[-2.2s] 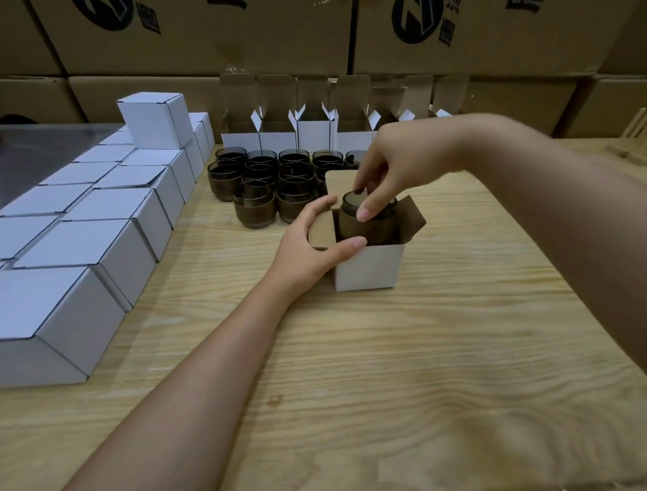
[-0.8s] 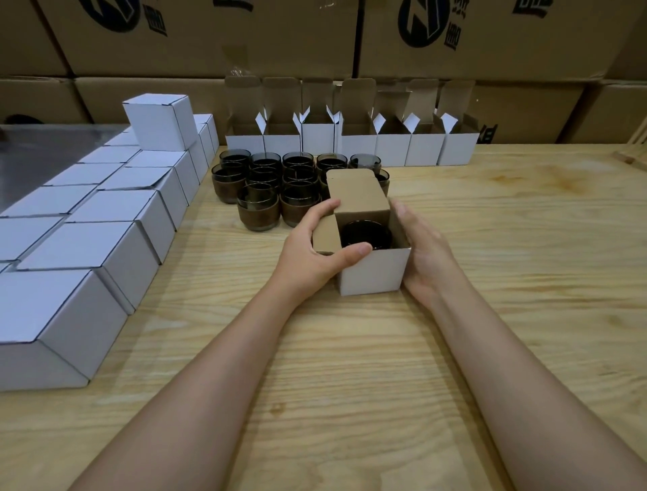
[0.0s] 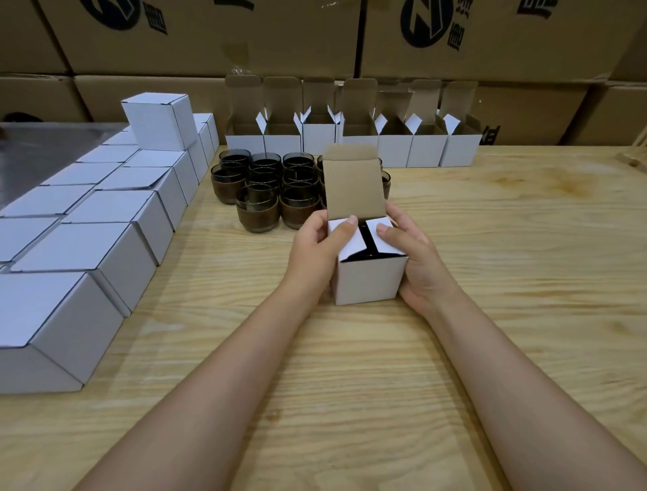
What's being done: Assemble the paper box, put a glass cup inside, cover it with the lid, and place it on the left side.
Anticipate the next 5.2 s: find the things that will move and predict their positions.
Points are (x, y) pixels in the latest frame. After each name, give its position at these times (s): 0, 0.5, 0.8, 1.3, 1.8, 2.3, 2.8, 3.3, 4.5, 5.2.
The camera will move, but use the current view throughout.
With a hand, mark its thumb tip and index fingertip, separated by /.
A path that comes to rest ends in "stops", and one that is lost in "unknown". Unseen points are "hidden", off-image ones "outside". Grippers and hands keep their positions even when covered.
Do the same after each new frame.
white paper box: (367, 263) (364, 265) (361, 266) (362, 266) (365, 266) (365, 263) (363, 261) (363, 261) (356, 259) (207, 151)
left hand: (354, 221)/(353, 218) (334, 206)/(349, 210) (333, 220)/(351, 226) (348, 233)/(355, 226) (383, 276)/(359, 217) (381, 277)/(356, 206) (368, 252)/(359, 216) (360, 254)/(357, 237) (347, 229)/(339, 213) (230, 153)/(200, 127)
right hand: (372, 229)/(368, 201) (399, 219)/(371, 205) (379, 236)/(376, 228) (378, 250)/(374, 234) (379, 242)/(380, 230) (380, 241)/(376, 228) (378, 243)/(374, 231) (377, 246)/(371, 234) (385, 240)/(376, 214) (393, 227)/(368, 218)

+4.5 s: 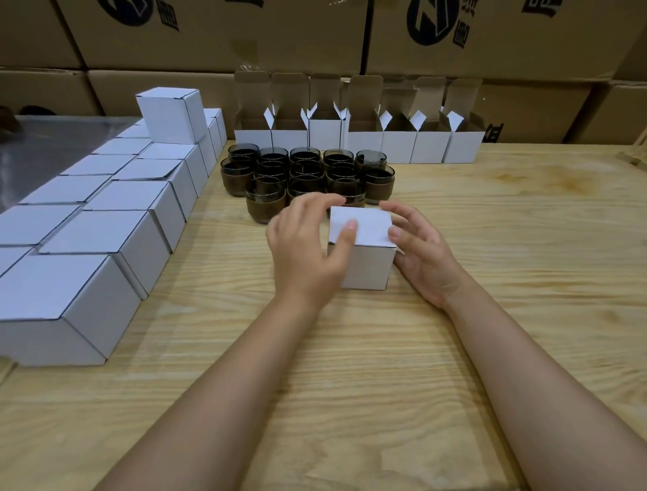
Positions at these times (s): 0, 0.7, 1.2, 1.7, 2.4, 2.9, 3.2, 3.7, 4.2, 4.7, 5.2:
white paper box: (361, 248) (222, 143) (158, 120) (161, 125) (155, 128) stops
white paper box: (365, 138) (365, 138) (365, 138) (365, 138) (365, 138) (365, 138) (362, 136) (355, 105) (337, 222) (334, 241) (344, 244)
left hand: (353, 218)/(345, 203) (243, 145)/(215, 120) (174, 115)/(131, 82) (190, 119)/(139, 88) (303, 229)/(314, 228) (309, 235)/(317, 233) (310, 234)/(317, 233) (308, 233)/(317, 233) (299, 191)/(316, 199) (335, 208)/(327, 205) (334, 223)/(330, 206)
right hand: (388, 230)/(380, 205) (396, 218)/(372, 209) (397, 226)/(372, 216) (396, 225)/(371, 217) (381, 229)/(366, 223) (361, 107)/(361, 139) (353, 107)/(357, 143) (355, 83)/(356, 93) (349, 204)/(344, 220) (349, 220)/(341, 215) (389, 211)/(378, 184)

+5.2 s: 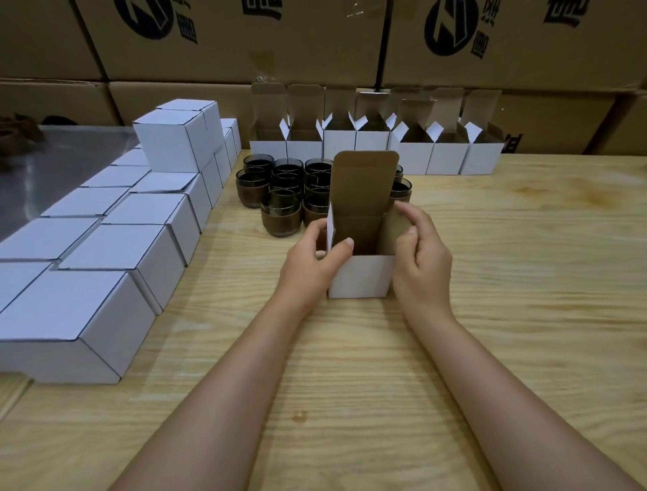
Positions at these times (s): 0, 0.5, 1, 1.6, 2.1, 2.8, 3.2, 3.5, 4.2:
white paper box: (361, 261) (360, 266) (359, 268) (369, 272) (363, 270) stops
smoked glass cup with brown sleeve: (281, 217) (281, 217) (281, 217) (281, 217) (281, 217) (277, 202) (367, 182) (369, 236) (366, 252)
left hand: (353, 241)/(347, 222) (343, 215)/(352, 220) (314, 232)/(321, 244) (330, 235)/(355, 243) (306, 207)/(311, 199) (287, 190)/(285, 196) (377, 180)/(367, 187) (383, 234)/(371, 241) (389, 253)/(365, 241)
right hand: (409, 229)/(398, 201) (390, 234)/(397, 239) (389, 243)/(378, 206) (398, 242)/(390, 208) stops

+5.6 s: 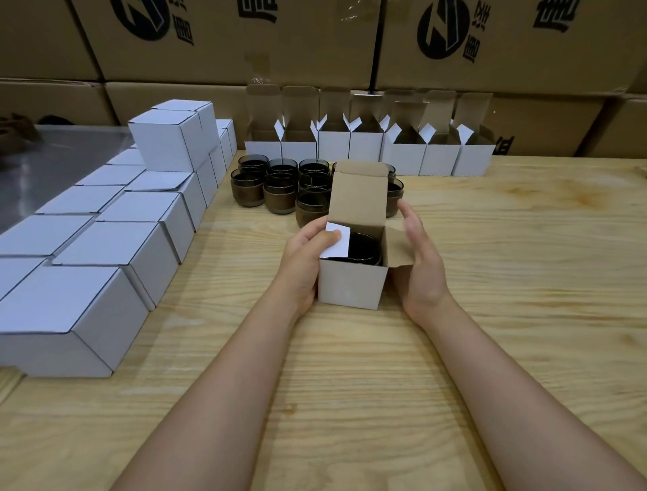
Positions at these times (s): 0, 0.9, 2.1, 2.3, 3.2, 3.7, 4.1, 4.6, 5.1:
white paper box: (354, 270) (353, 269) (354, 268) (354, 267) (317, 239) (144, 154) (148, 158) (152, 157) (146, 156)
left hand: (340, 234)/(354, 220) (340, 231)/(341, 217) (345, 242)/(340, 230) (345, 251)/(341, 231) (342, 246)/(315, 212) (168, 141)/(137, 114) (163, 148)/(132, 125) (180, 151)/(137, 123) (315, 247)/(319, 249)
right hand: (401, 215)/(391, 199) (363, 230)/(367, 222) (356, 259)/(352, 244) (373, 252)/(352, 253) (394, 219)/(363, 219) (390, 226)/(358, 222) (388, 229)/(356, 224) (385, 232)/(357, 226) (380, 234)/(356, 228)

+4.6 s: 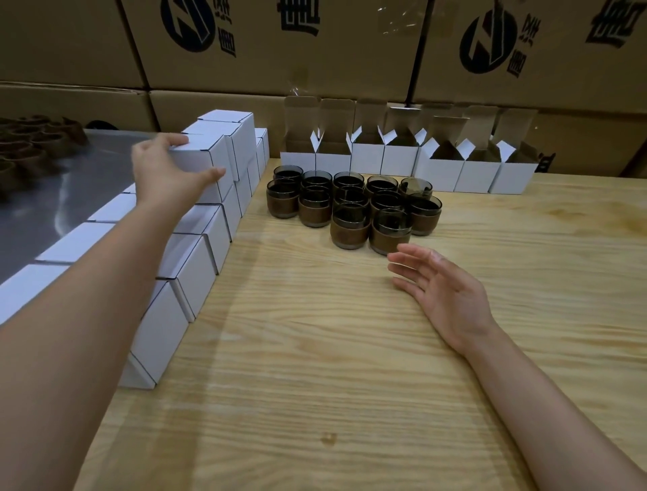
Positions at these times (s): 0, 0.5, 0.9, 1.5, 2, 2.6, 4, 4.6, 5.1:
white paper box: (334, 159) (334, 159) (334, 159) (333, 157) (352, 128) (367, 278) (358, 294) (350, 298) (351, 299)
left hand: (224, 164)/(185, 136) (351, 265)/(355, 268) (357, 268)/(354, 270) (358, 268)/(355, 275) (359, 249)/(356, 249) (375, 251)/(353, 207) (327, 256)/(341, 236) (309, 276)/(347, 241) (326, 269)/(342, 241)
right hand: (428, 256)/(397, 247) (422, 258)/(396, 250) (370, 232)/(358, 232) (319, 143)/(337, 161) (372, 128)/(371, 128) (387, 272)/(380, 282) (400, 263)/(373, 244) (390, 270)/(361, 254) (388, 271)/(360, 256)

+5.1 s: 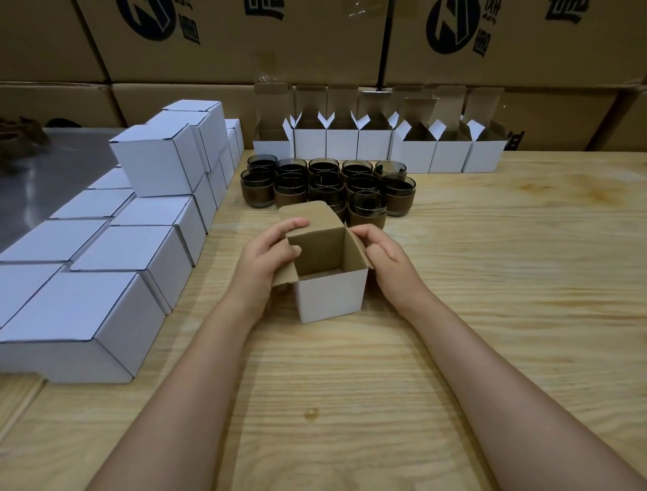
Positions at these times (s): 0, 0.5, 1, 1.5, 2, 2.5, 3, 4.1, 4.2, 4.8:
smoked glass cup with brown sleeve: (367, 212) (367, 212) (384, 213) (391, 211) (330, 220) (325, 250) (327, 251) hidden hidden hidden
left hand: (301, 251)/(316, 222) (309, 253)/(307, 215) (300, 238)/(305, 212) (290, 238)/(306, 217) (298, 244)/(310, 216) (296, 243)/(312, 218) (296, 244)/(314, 217) (322, 222)/(318, 200) (320, 224)/(322, 202) (310, 229)/(329, 222)
right hand: (364, 250)/(335, 237) (371, 227)/(350, 224) (371, 210)/(373, 203) (378, 199)/(392, 176) (326, 212)/(315, 174) (314, 257)/(302, 235) (370, 210)/(350, 204) (342, 240)/(343, 204) (343, 240)/(347, 198) (351, 224)/(346, 221)

